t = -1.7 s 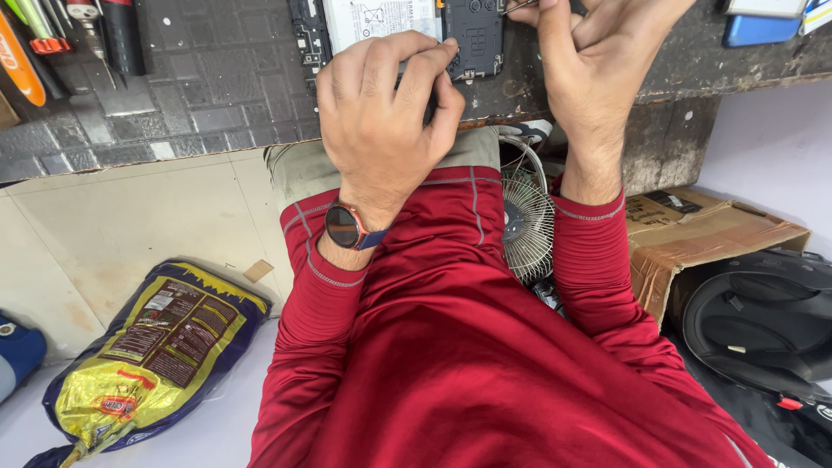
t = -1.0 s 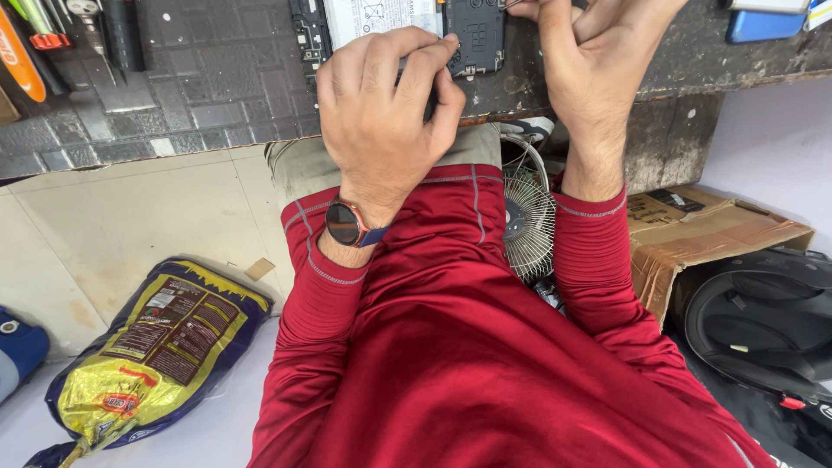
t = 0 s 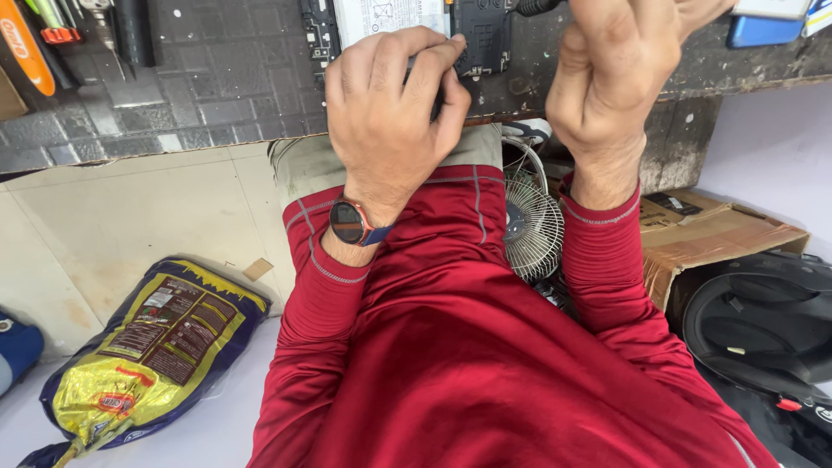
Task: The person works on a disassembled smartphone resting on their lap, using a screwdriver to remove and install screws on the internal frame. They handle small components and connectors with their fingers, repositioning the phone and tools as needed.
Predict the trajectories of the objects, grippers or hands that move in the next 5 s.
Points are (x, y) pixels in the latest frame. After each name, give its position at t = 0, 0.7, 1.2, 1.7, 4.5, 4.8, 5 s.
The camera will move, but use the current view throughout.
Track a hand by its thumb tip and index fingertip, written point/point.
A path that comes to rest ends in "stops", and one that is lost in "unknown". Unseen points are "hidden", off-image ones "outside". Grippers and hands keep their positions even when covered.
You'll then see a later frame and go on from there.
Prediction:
gray metal precision screwdriver: (546, 4) outside (558, 8) (573, 14) hidden hidden (559, 8)
right hand: (567, 26)/outside (544, 23)/outside (534, 22)/outside (520, 42)/outside unknown

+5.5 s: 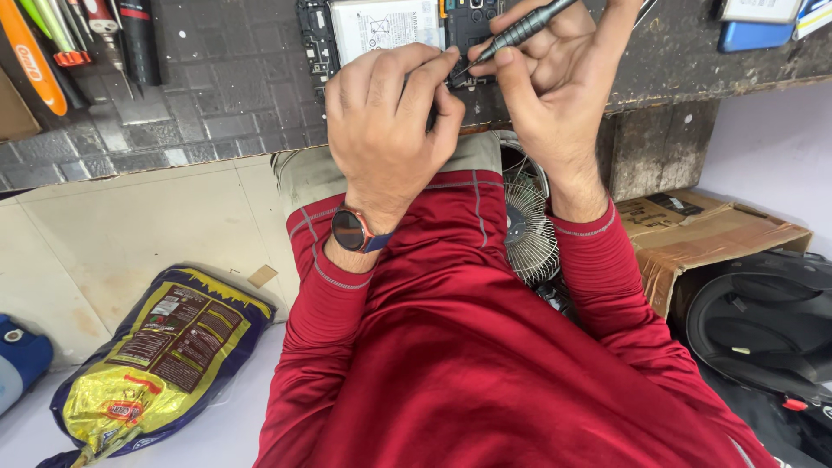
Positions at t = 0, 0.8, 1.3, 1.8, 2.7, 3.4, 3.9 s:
gray metal precision screwdriver: (529, 26) (535, 27) (532, 27) (536, 29) (497, 73) (503, 65) (505, 63)
right hand: (505, 46)/outside (505, 49)/outside (505, 49)/outside (505, 53)/outside (513, 79)/(504, 43) (522, 83)/(523, 10) (477, 97)/(532, 25)

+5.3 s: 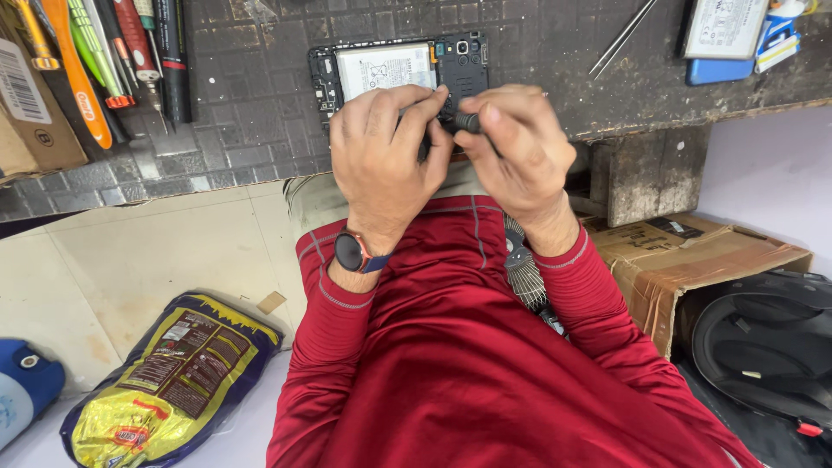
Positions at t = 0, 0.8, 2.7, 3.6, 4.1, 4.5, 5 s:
gray metal precision screwdriver: (468, 122) (549, 75) hidden (566, 62) (557, 59) stops
left hand: (434, 119)/(439, 91) (432, 120)/(437, 93) (431, 119)/(436, 94) (428, 119)/(444, 89) (427, 121)/(468, 104) stops
right hand: (453, 129)/(483, 104) (513, 84)/(586, 33) unknown

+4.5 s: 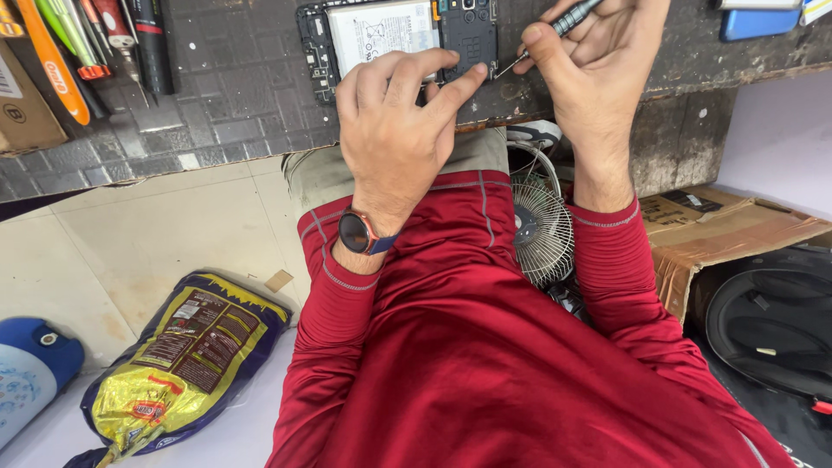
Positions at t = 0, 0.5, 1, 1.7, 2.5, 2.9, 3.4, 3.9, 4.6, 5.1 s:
gray metal precision screwdriver: (573, 17) (574, 17) (572, 17) (572, 19) (582, 42) (560, 57) (529, 77) (543, 69) (518, 82) (507, 82)
right hand: (536, 26)/outside (538, 21)/outside (536, 24)/outside (535, 20)/outside (532, 43)/outside (510, 93)/(523, 71) (549, 100)/(532, 43) (526, 101)/(544, 26) (507, 98)/(530, 50) (505, 88)/(523, 39)

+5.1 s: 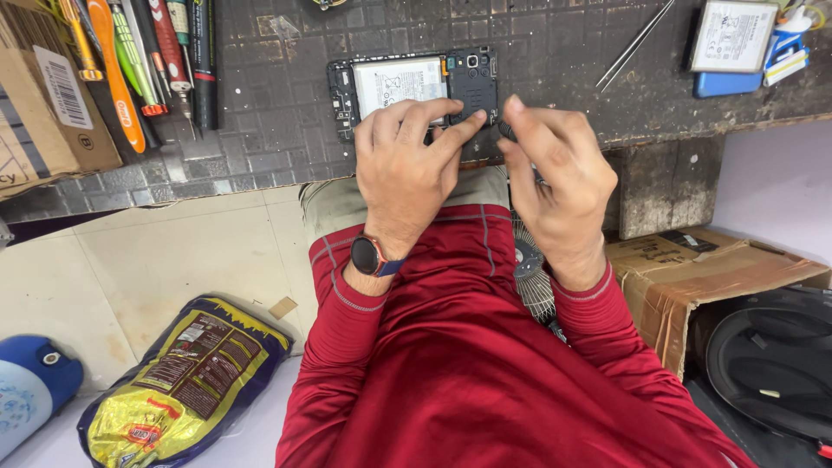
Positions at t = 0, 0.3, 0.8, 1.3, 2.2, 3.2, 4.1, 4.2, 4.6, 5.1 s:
gray metal precision screwdriver: (507, 129) (513, 129) (536, 119) (583, 91) (584, 95) (586, 93) (646, 176) (625, 170) (610, 183) (607, 182)
left hand: (452, 133)/(479, 114) (452, 134)/(475, 115) (470, 105)/(467, 79) outside/(461, 10) (431, 17)/(432, 26) unknown
right hand: (505, 134)/(520, 95) (509, 134)/(525, 100) (523, 119)/(578, 71) (567, 89)/(648, 41) (572, 92)/(634, 54) (578, 89)/(647, 53) (570, 172)/(762, 161) (552, 173)/(756, 161) (531, 180)/(743, 183) (528, 177)/(748, 190)

